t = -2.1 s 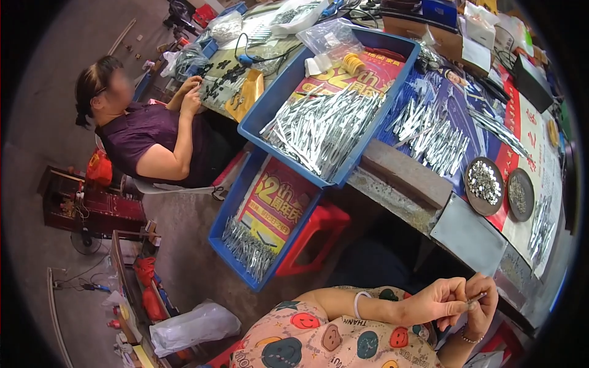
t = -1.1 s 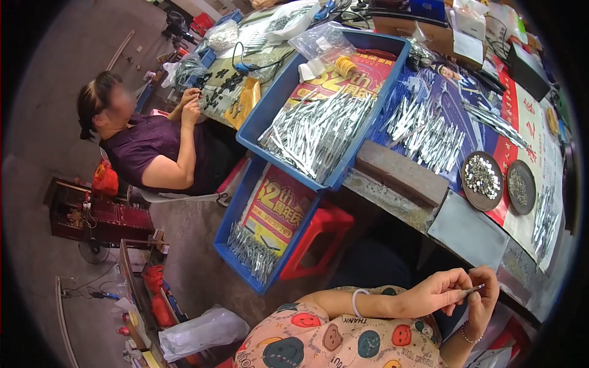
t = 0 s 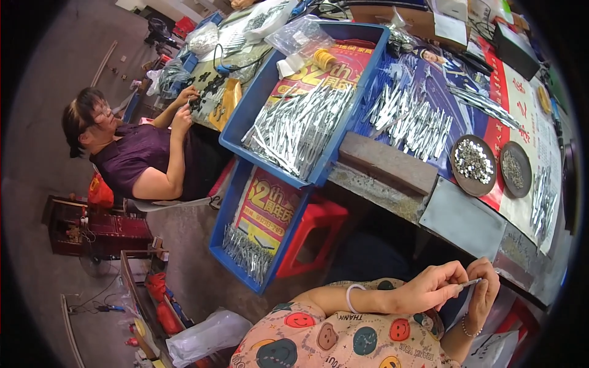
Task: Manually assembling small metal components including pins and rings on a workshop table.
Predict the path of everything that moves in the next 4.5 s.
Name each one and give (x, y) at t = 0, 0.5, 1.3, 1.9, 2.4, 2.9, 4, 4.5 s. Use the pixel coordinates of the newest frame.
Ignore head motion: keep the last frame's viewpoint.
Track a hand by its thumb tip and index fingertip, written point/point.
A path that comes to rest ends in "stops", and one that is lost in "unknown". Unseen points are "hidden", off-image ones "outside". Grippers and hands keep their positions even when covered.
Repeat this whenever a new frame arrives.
slim silver metal strip: (469, 282) (470, 282) (472, 281) (470, 277) (464, 278) (450, 265) (459, 259) (457, 254)
left hand: (460, 289)/(463, 285) (460, 289)/(463, 285) (464, 287)/(465, 283) (463, 281)/(463, 278) (451, 283)/(457, 278) (442, 270)/(447, 264) (448, 267)/(453, 260) (450, 261)/(453, 257)
right hand: (485, 278)/(473, 281) (486, 280)/(474, 281) (486, 278)/(478, 280) (476, 275)/(476, 277) (481, 274)/(479, 276) (517, 196)/(518, 191) (483, 193)/(482, 187) (479, 201)/(480, 193)

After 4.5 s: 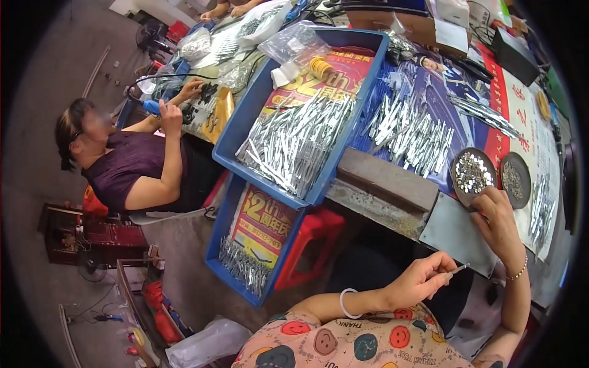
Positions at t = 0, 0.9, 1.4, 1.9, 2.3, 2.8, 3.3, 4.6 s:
slim silver metal strip: (456, 270) (460, 268) (454, 263) (459, 272) (465, 280) (471, 269) (475, 273) (474, 282)
left hand: (449, 277)/(453, 272) (453, 274)/(459, 268) (447, 271)/(452, 264) (448, 281)/(460, 267) (455, 287)/(467, 280) (457, 280)/(468, 269) (459, 285)/(471, 275) (459, 291)/(470, 283)
right hand: (479, 216)/(481, 208) (475, 280)/(480, 277) (459, 287)/(464, 281) (458, 278)/(464, 276) (465, 284)/(472, 278) (467, 273)/(471, 273) (473, 276)/(471, 278) (489, 273)/(505, 260)

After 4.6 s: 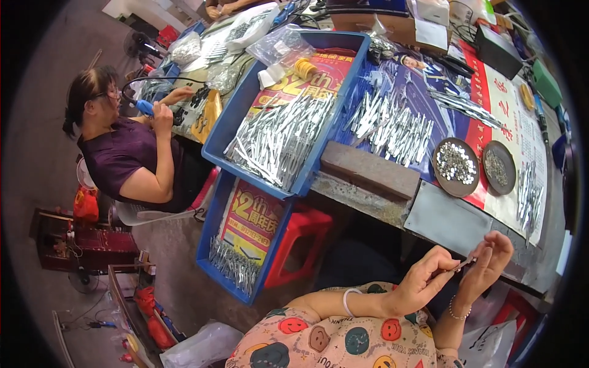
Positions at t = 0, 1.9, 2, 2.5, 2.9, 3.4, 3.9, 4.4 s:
slim silver metal strip: (464, 264) (448, 258) (442, 259) (450, 255) (445, 270) (437, 266) (436, 254) (438, 254)
left hand: (449, 274)/(459, 265) (440, 271)/(449, 261) (431, 268)/(439, 256) (437, 265)/(442, 257) (439, 271)/(445, 274) (430, 271)/(435, 265) (423, 269)/(426, 254) (427, 268)/(427, 257)
right hand: (479, 256)/(493, 242) (454, 258)/(451, 267) (440, 257)/(444, 257) (476, 252)/(451, 265) (457, 256)/(447, 269) (451, 252)/(442, 263) (428, 258)/(436, 260) (429, 256)/(438, 261)

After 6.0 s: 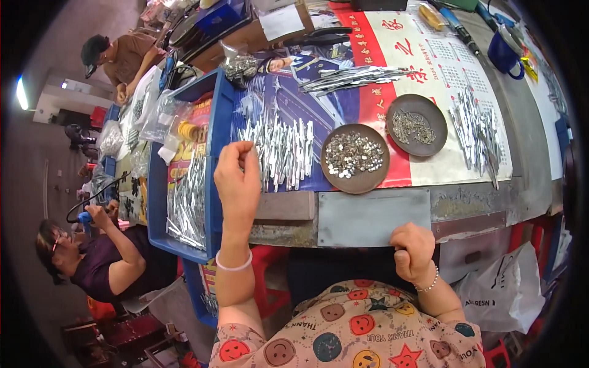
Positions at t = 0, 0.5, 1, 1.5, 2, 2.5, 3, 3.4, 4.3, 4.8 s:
slim silver metal strip: hidden hidden hidden hidden hidden (400, 239) (381, 262) (370, 274) (378, 270) (358, 270)
left hand: (253, 152)/(251, 149) (277, 144)/(274, 139) (293, 120)/(291, 114) (331, 96)/(327, 93) (341, 85)/(335, 82) (381, 240)/(381, 232) (359, 284)/(363, 281) (358, 284)/(363, 276) (368, 280)/(373, 274) (350, 280)/(357, 272)
right hand: (393, 249)/(396, 244) (383, 253)/(392, 249) (381, 257)/(391, 252) (376, 262)/(389, 257) (392, 246)/(396, 248) (424, 230)/(420, 221) (359, 288)/(358, 280) (430, 140)/(431, 124) (430, 101)/(432, 102) (424, 144)/(419, 137)

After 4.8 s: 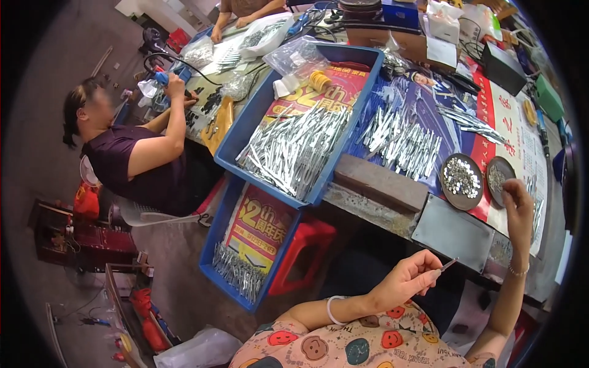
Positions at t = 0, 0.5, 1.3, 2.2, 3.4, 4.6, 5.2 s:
slim silver metal strip: (445, 267) (437, 239) (450, 246) (460, 264) (458, 261) (458, 264) (455, 271)
left hand: (438, 273)/(441, 270) (429, 251)/(433, 249) (438, 253)/(442, 257) (451, 270)/(444, 275) (449, 269)/(445, 274) (448, 270)/(444, 275) (449, 274)/(443, 280)
right hand: (507, 196)/(506, 189) (456, 256)/(459, 247) (451, 256)/(459, 250) (457, 270)/(460, 269) (456, 266)/(460, 268) (455, 268)/(458, 270) (455, 271)/(460, 272)

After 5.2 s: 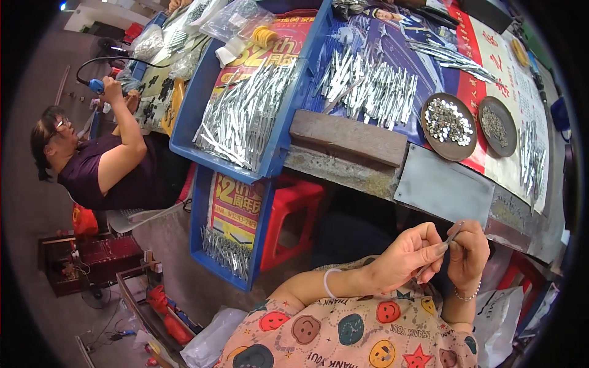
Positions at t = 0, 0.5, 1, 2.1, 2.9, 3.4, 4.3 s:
slim silver metal strip: (451, 238) (454, 244) (450, 255) (450, 257) (396, 205) (377, 200) (414, 242)
left hand: (443, 244)/(437, 249) (444, 252)/(437, 255) (439, 260)/(445, 260) (438, 264)/(447, 257) (384, 222)/(395, 214) (361, 221)/(373, 213) (404, 253)/(412, 248)
right hand: (451, 239)/(457, 240) (451, 251)/(452, 242) (449, 263)/(441, 250) (456, 264)/(449, 241) (452, 142)/(452, 139) (443, 130)/(444, 128) (484, 179)/(486, 174)

